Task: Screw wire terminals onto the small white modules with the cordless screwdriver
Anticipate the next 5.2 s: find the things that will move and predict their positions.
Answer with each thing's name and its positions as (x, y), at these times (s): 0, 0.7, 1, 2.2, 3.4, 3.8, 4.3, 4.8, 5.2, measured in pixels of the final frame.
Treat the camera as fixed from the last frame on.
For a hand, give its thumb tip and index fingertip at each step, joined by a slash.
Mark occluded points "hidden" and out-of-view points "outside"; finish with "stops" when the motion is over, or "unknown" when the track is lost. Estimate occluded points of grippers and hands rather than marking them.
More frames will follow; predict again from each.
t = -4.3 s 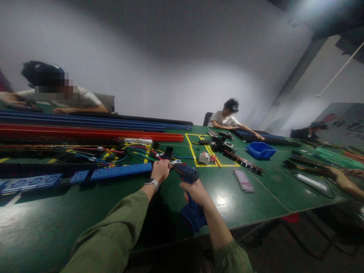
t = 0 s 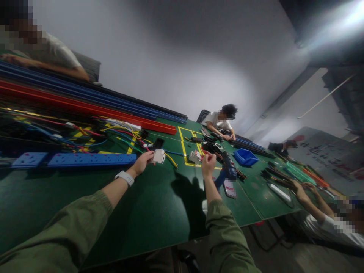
blue cordless screwdriver: (225, 171) (225, 171) (225, 171) (225, 171) (225, 176) (217, 185) (197, 199) (197, 182) (199, 169)
small white module: (159, 156) (159, 156) (159, 157) (164, 164) stops
short red wire: (206, 154) (173, 161) (172, 162) (175, 169) stops
left hand: (154, 154)/(157, 154) (155, 154)/(157, 154) (157, 154)/(160, 154) (161, 166)/(160, 165) (160, 166)/(159, 165) stops
right hand: (207, 154)/(205, 154) (180, 162)/(179, 163) (179, 161)/(179, 162) (181, 170)/(180, 170) (219, 170)/(221, 167) (210, 174)/(209, 176) (186, 184)/(186, 185) (191, 174)/(190, 173) (195, 162)/(196, 161)

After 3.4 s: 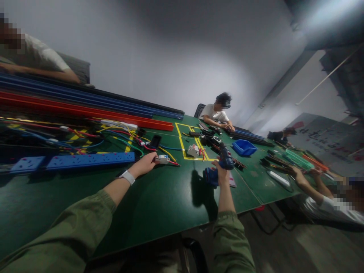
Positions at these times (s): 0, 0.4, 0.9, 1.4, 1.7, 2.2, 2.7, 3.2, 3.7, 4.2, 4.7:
blue cordless screwdriver: (221, 165) (212, 173) (190, 185) (191, 171) (194, 160) (194, 157) (195, 155) (196, 154) (196, 153) (198, 154) (196, 167)
short red wire: (175, 164) (174, 163) (173, 162) (174, 163) (174, 163) (174, 163) (174, 163) (175, 163) (174, 162) (175, 160) (171, 155)
left hand: (159, 162)/(158, 161) (158, 162)/(158, 160) (159, 159)/(158, 158) (159, 160)/(158, 159) (157, 160)/(158, 159) (159, 161)/(158, 160) (166, 162)/(165, 158) (165, 164)/(170, 159) (162, 162)/(171, 161) (166, 163)/(172, 162) (164, 158)/(170, 155)
right hand: (216, 160)/(218, 158) (208, 165)/(208, 167) (184, 176)/(184, 177) (188, 166)/(188, 166) (192, 155)/(194, 154) (190, 153)/(191, 153) (191, 154)/(192, 153) (190, 154)/(192, 153) (190, 152)/(191, 151) (192, 151)/(193, 150) (187, 167)/(187, 167)

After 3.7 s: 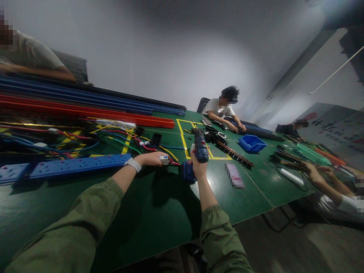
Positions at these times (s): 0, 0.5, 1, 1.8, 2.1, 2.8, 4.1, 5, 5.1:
blue cordless screwdriver: (197, 157) (199, 157) (196, 180) (189, 188) (188, 189) (183, 192) stops
short red wire: (175, 164) (175, 162) (172, 156) stops
right hand: (192, 153)/(193, 151) (194, 152)/(195, 150) (188, 171)/(188, 171) (179, 181)/(181, 179) (178, 182)/(180, 180) (173, 183)/(174, 183) stops

